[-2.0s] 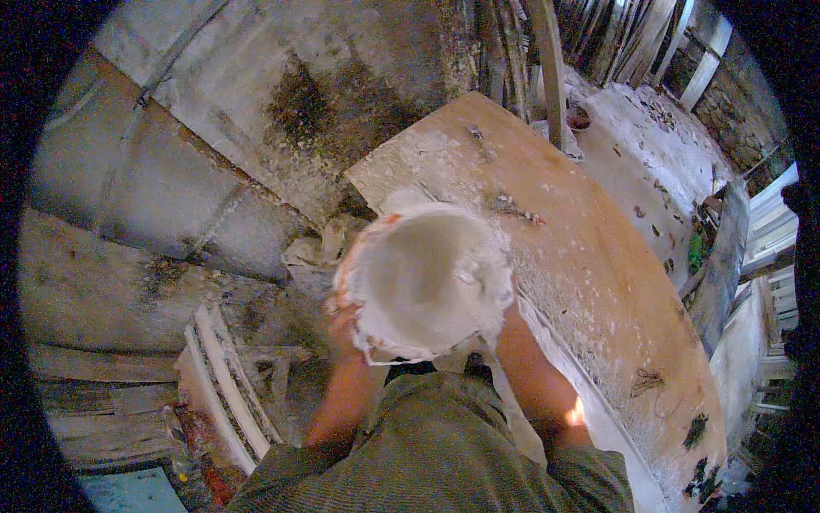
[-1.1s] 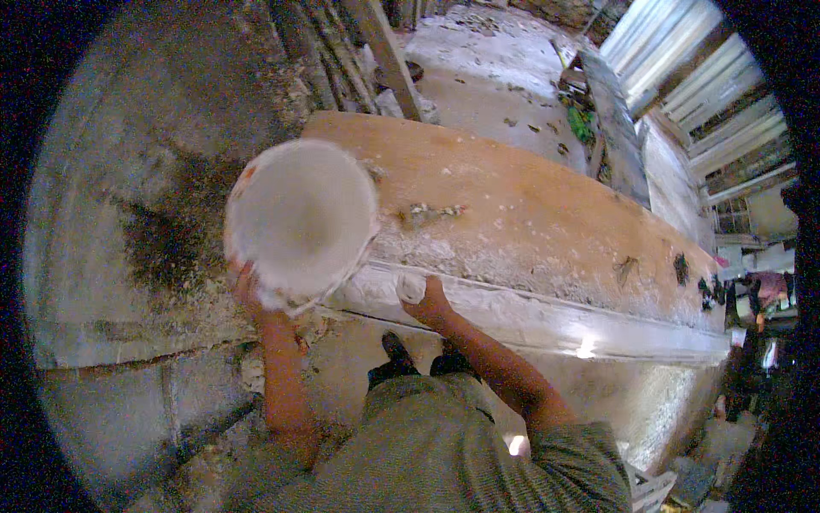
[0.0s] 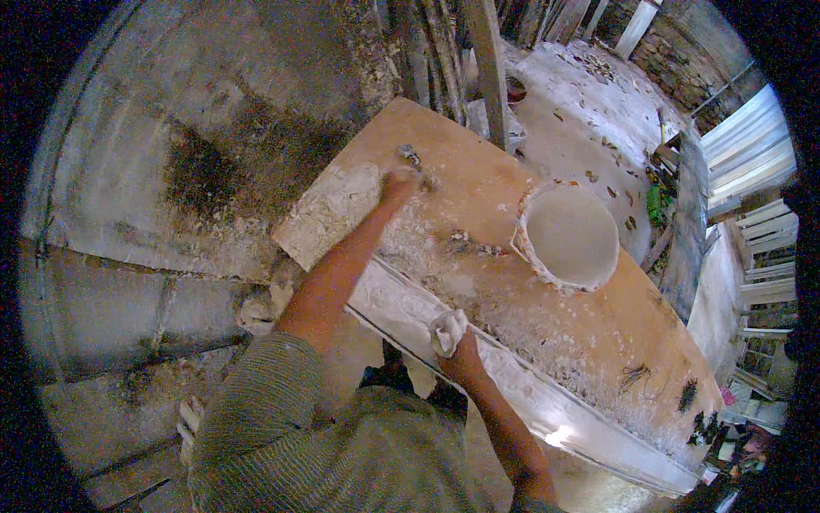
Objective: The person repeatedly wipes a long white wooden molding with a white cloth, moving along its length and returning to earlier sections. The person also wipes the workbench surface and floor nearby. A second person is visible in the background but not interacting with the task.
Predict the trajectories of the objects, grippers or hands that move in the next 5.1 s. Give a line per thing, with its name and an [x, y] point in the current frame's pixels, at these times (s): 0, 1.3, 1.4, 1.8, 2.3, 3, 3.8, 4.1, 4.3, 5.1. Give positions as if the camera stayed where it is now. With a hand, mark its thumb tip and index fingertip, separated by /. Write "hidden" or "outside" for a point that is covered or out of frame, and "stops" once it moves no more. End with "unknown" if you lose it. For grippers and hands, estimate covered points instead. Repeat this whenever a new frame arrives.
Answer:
flat plaster-covered scraper: [359, 190] [302, 182] [298, 183] [299, 205] [312, 216] [343, 246] [447, 329] [516, 372] [545, 392] [630, 449]
left hand: [416, 182]/[407, 171] [290, 206]/[286, 199] [285, 211]/[281, 208] [276, 232]/[274, 227] [283, 244]/[278, 239] [316, 275]/[315, 271] [422, 350]/[421, 350] [491, 395]/[490, 393] [525, 416]/[524, 413] [614, 467]/[614, 465]
right hand: [438, 343]/[441, 328] [342, 239]/[349, 229] [343, 244]/[349, 230] [327, 217]/[339, 208] [354, 224]/[361, 214] [374, 234]/[381, 224] [466, 317]/[461, 302] [534, 359]/[529, 345] [564, 376]/[560, 365] [645, 440]/[642, 431]

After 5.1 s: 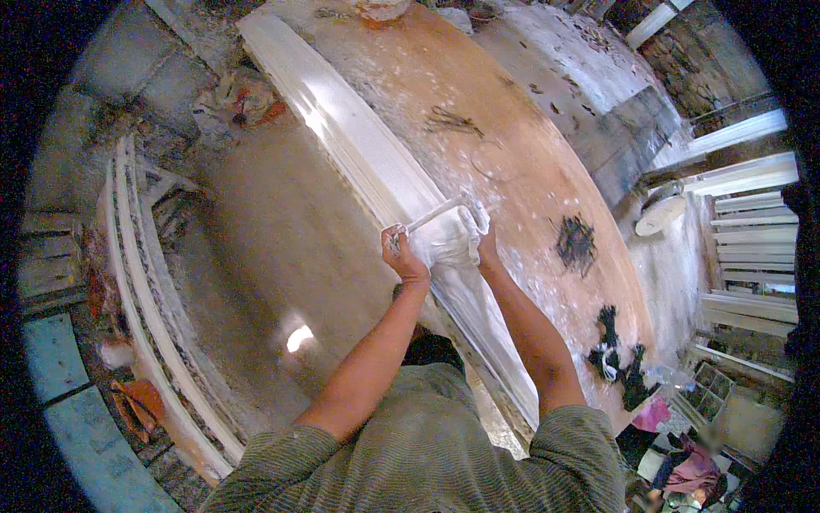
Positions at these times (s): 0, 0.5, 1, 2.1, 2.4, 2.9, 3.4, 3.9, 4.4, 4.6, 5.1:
flat plaster-covered scraper: [436, 218] [517, 334] [558, 402] [587, 462] [595, 464] [634, 462] [543, 421] [171, 254] [123, 198] [119, 152] [130, 110]
left hand: [401, 231]/[402, 230] [489, 350]/[488, 349] [544, 428]/[542, 424] [574, 478]/[573, 475] [576, 476]/[577, 474] [606, 468]/[607, 465] [494, 444]/[514, 431] [190, 291]/[196, 286] [133, 216]/[134, 205] [125, 170]/[127, 160] [133, 124]/[136, 117]
right hand: [463, 212]/[464, 203] [541, 332]/[547, 316] [579, 384]/[576, 371] [596, 455]/[600, 444] [609, 459]/[601, 454] [596, 443]/[590, 436] [561, 382]/[565, 381] [437, 243]/[439, 239] [328, 88]/[333, 87] [315, 61]/[317, 65] [292, 31]/[298, 30]

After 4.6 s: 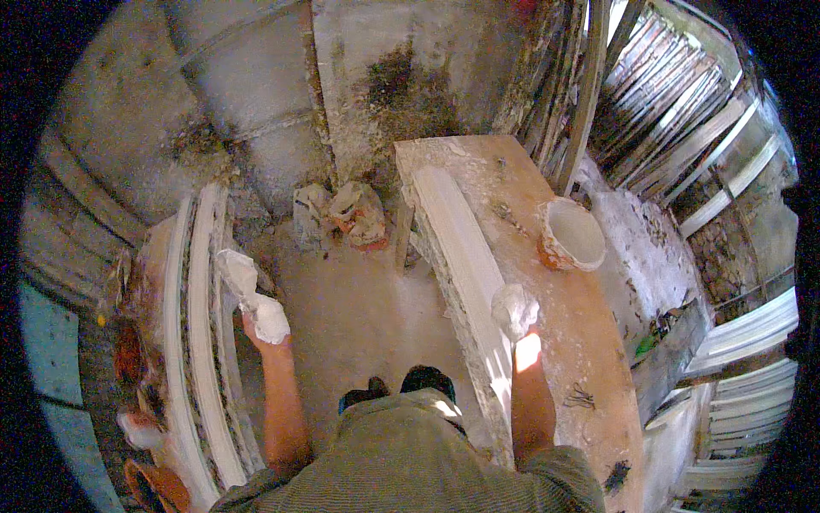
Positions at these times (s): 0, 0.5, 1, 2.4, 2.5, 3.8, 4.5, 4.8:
flat plaster-covered scraper: [238, 276] [252, 192] [286, 145] [319, 140] [320, 140] [423, 147] [473, 157] [456, 133]
left hand: [244, 309]/[253, 301] [253, 219]/[261, 213] [285, 165]/[294, 161] [305, 155]/[316, 152] [305, 156]/[316, 151] [390, 153]/[401, 154] [452, 143]/[455, 142] [432, 131]/[432, 131]
right hand: [503, 299]/[500, 299] [461, 209]/[467, 209] [448, 197]/[456, 196] [442, 189]/[451, 188] [443, 189]/[452, 187] [445, 159]/[461, 161] [443, 175]/[448, 177] [456, 186]/[456, 188]

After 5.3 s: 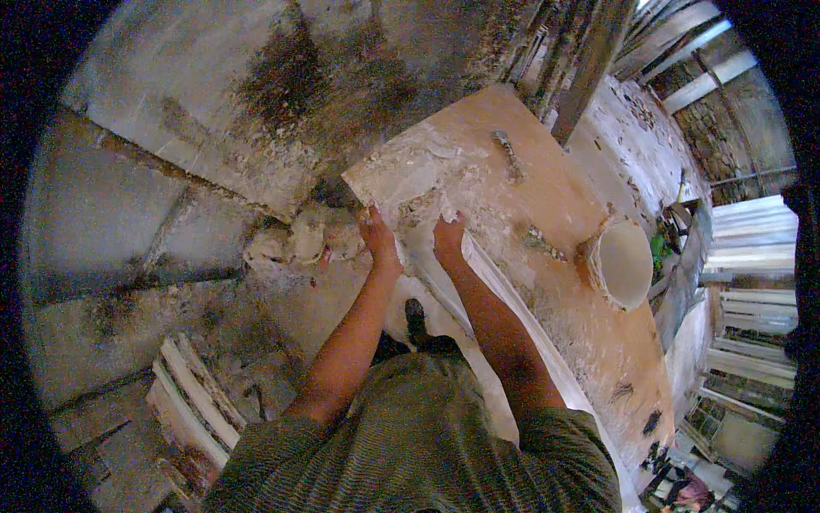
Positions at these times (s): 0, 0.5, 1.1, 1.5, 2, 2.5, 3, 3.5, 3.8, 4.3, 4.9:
flat plaster-covered scraper: [400, 186] [435, 200] [427, 213] [440, 228] [502, 295] [556, 373] [588, 424] [604, 448] [609, 458] [620, 479] [629, 495]
left hand: [372, 207]/[365, 209] [391, 218]/[386, 216] [404, 225]/[400, 227] [415, 242]/[413, 243] [479, 314]/[475, 314] [535, 389]/[532, 388] [571, 439]/[569, 438] [590, 463]/[587, 458] [598, 472]/[595, 469] [609, 491]/[607, 489] [620, 506]/[619, 503]
right hand: [437, 216]/[439, 210] [476, 196]/[478, 184] [452, 202]/[453, 191] [461, 222]/[459, 210] [520, 283]/[517, 274] [572, 365]/[571, 352] [602, 414]/[600, 408] [615, 437]/[614, 430] [621, 448]/[621, 442] [629, 472]/[629, 466] [636, 489]/[637, 485]

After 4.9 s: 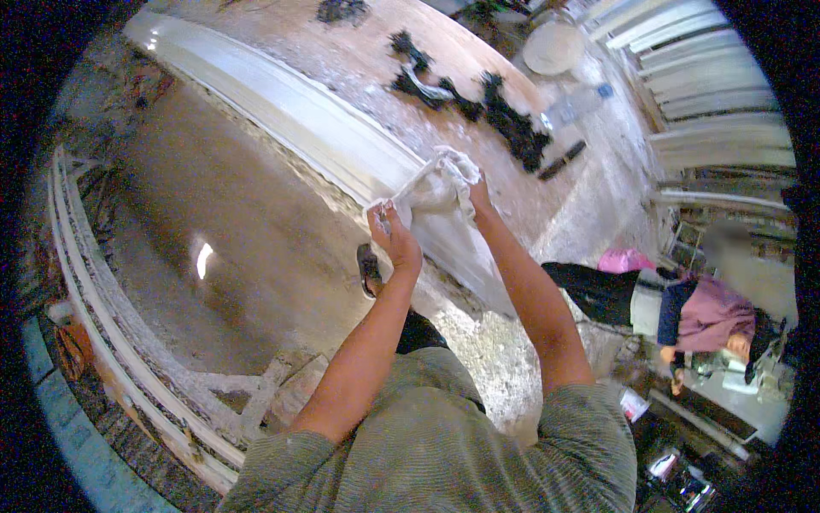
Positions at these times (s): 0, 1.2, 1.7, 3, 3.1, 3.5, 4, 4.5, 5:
flat plaster-covered scraper: [420, 182] [502, 263] [504, 267] [524, 295] [529, 302] [536, 306] [554, 303] [271, 365] [164, 327]
left hand: [387, 204]/[388, 206] [468, 276]/[454, 270] [468, 275]/[453, 268] [499, 302]/[498, 302] [507, 303]/[505, 303] [512, 314]/[511, 314] [515, 318]/[516, 308] [276, 406]/[279, 387] [183, 355]/[181, 342]
right hand: [445, 169]/[444, 159] [523, 252]/[519, 237] [524, 258]/[523, 242] [527, 298]/[535, 284] [524, 310]/[531, 297] [521, 354]/[524, 342] [511, 327]/[511, 318] [539, 336]/[540, 330] [496, 218]/[491, 214]

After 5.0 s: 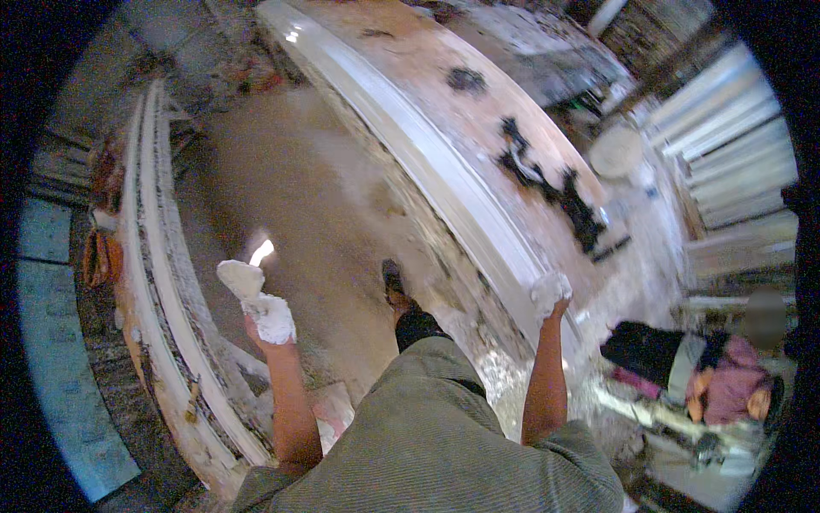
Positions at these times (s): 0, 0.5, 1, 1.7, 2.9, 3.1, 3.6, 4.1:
flat plaster-covered scraper: [241, 278] [166, 190] [154, 131] [174, 59] outside outside outside [264, 6]
left hand: [246, 311]/[252, 298] [176, 212]/[182, 199] [159, 146]/[164, 137] [175, 65]/[180, 59] outside outside outside [250, 12]/[250, 16]
right hand: [554, 285]/[551, 281] [424, 126]/[428, 122] [350, 58]/[353, 56] [289, 14]/[291, 16] outside [287, 4]/[290, 6] [280, 2]/[279, 5] [273, 13]/[276, 10]

